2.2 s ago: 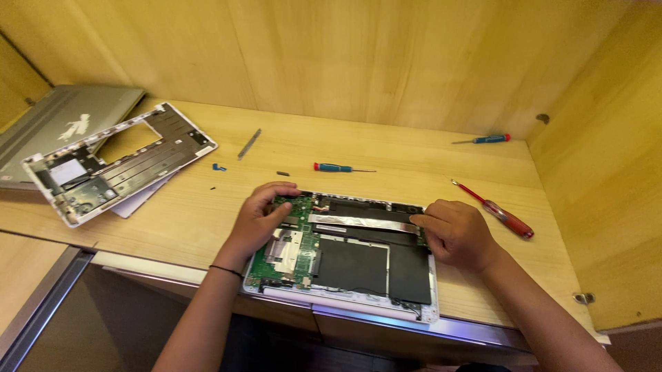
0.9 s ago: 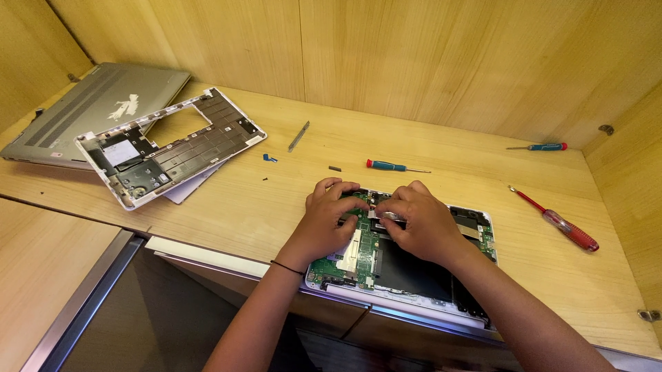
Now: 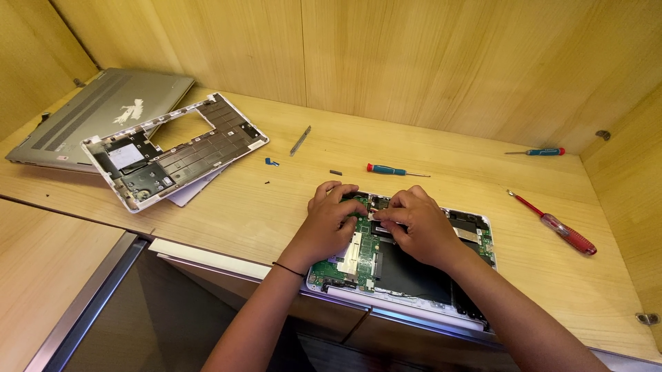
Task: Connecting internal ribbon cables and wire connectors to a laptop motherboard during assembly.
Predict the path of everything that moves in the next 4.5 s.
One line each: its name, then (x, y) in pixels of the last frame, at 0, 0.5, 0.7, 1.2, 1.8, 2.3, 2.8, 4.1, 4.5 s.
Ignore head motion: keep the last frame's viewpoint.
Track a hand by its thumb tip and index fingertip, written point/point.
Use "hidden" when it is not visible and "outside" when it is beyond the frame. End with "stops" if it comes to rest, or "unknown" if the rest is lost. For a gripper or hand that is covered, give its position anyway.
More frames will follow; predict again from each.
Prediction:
left hand: (352, 221)/(366, 216) (354, 224)/(370, 216) (353, 223)/(369, 212) (353, 223)/(368, 214) (351, 224)/(367, 216) (349, 225)/(371, 216) (346, 227)/(369, 222) (282, 203)/(296, 175) (266, 175)/(266, 184)
right hand: (386, 225)/(379, 222) (383, 224)/(378, 222) (383, 223)/(377, 219) (382, 222)/(378, 219) (383, 224)/(379, 225) (382, 223)/(377, 224) (464, 184)/(459, 179) (545, 230)/(549, 218) (542, 231)/(544, 218)

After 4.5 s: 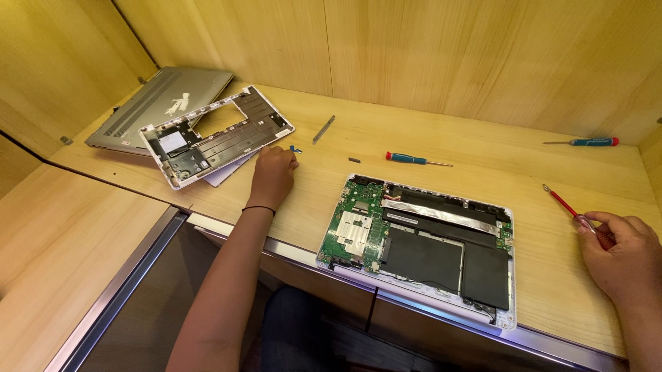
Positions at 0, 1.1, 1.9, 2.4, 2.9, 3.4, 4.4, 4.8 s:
thin metal bracket strip: (324, 128) (381, 181) (428, 259) (420, 270) (404, 263) (416, 267) (420, 283) (419, 282)
thin metal bracket strip: (324, 128) (381, 181) (428, 259) (479, 263) (455, 314) (450, 339) (438, 325) (435, 320)
left hand: (291, 161)/(291, 170) (356, 193)/(354, 194) (411, 265)/(419, 243) (395, 262)/(397, 263) (383, 249)/(384, 252) (388, 259)/(389, 262) (387, 272)/(400, 279) (396, 275)/(397, 280)
right hand: (583, 228)/(586, 215) (577, 228)/(587, 207) (456, 266)/(450, 257) (490, 270)/(483, 271) (479, 320)/(468, 320) (473, 343)/(461, 345) (458, 331)/(455, 333) (455, 328)/(452, 330)

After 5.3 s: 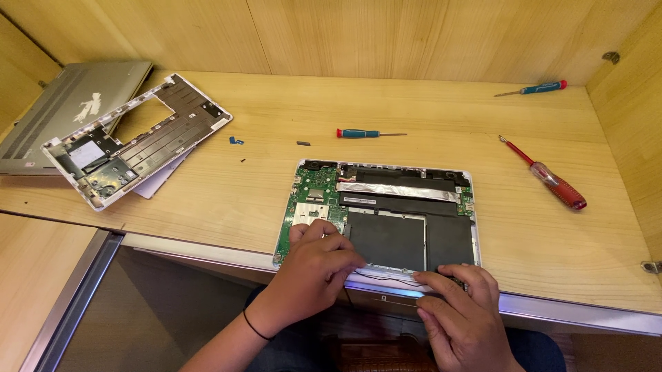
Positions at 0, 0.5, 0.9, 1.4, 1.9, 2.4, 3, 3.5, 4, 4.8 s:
thin metal bracket strip: (383, 269) (383, 268) (390, 263) (390, 261) (386, 254) (386, 265) (385, 263) stops
thin metal bracket strip: (400, 302) (401, 303) (463, 253) (468, 244) (460, 252) (456, 251) (459, 252) (458, 249) (454, 247) (395, 250)
left hand: (353, 264)/(362, 269) (356, 266)/(359, 270) (334, 258)/(362, 262) (362, 261)/(362, 268) (357, 262)/(366, 257) (361, 261)/(367, 266) (356, 257)/(364, 264) (356, 256)/(364, 263) (358, 258)/(366, 262) (367, 250)/(363, 257)
right hand: (423, 307)/(421, 307) (425, 309)/(421, 310) (491, 264)/(480, 269) (493, 256)/(485, 260) (486, 261)/(477, 264) (485, 260)/(476, 264) (484, 261)/(477, 264) (480, 260)/(476, 255) (487, 257)/(478, 247) (425, 253)/(426, 252)

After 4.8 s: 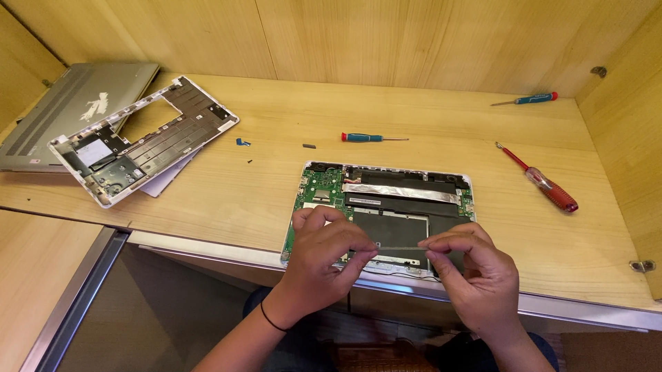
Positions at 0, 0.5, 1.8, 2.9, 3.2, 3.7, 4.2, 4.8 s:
thin metal bracket strip: (401, 248) (393, 238) (388, 214) stops
left hand: (374, 247)/(371, 254) (360, 233)/(362, 244) (357, 216)/(360, 214) stops
right hand: (429, 251)/(430, 250) (427, 244)/(425, 238) (420, 224)/(419, 224) stops

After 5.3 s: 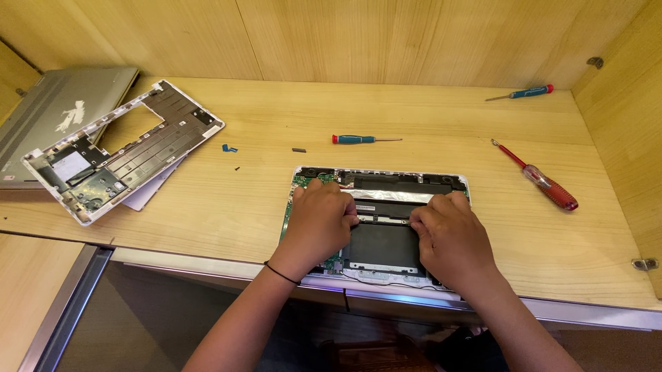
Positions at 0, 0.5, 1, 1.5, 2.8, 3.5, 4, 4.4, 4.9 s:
left hand: (350, 217)/(350, 219) (351, 219)/(350, 220) (351, 218)/(350, 219) (352, 218)/(352, 218) (359, 282)/(369, 263) (348, 292)/(370, 279) (356, 275)/(359, 273) (357, 278)/(365, 279) (356, 269)/(366, 270)
right hand: (415, 223)/(415, 225) (416, 224)/(416, 225) (416, 223)/(416, 223) (416, 225)/(416, 224) (419, 240)/(415, 237) (415, 275)/(401, 257) (401, 273)/(401, 274) (421, 268)/(411, 257) (417, 268)/(415, 267)

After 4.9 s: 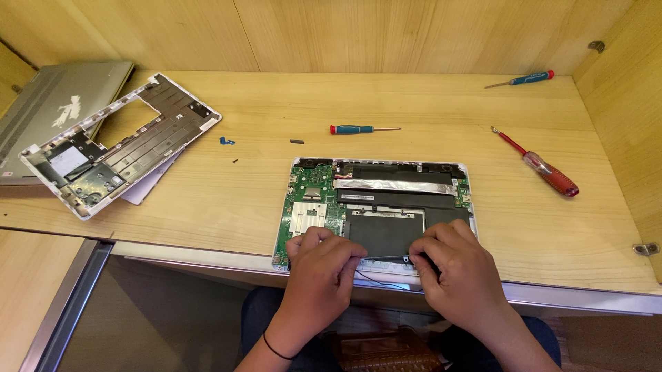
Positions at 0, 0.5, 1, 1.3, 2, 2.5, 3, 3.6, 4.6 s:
left hand: (354, 257)/(364, 258) (339, 265)/(359, 262) (339, 281)/(360, 269) (345, 275)/(358, 266) (346, 268)/(356, 259) (352, 255)/(353, 260) stops

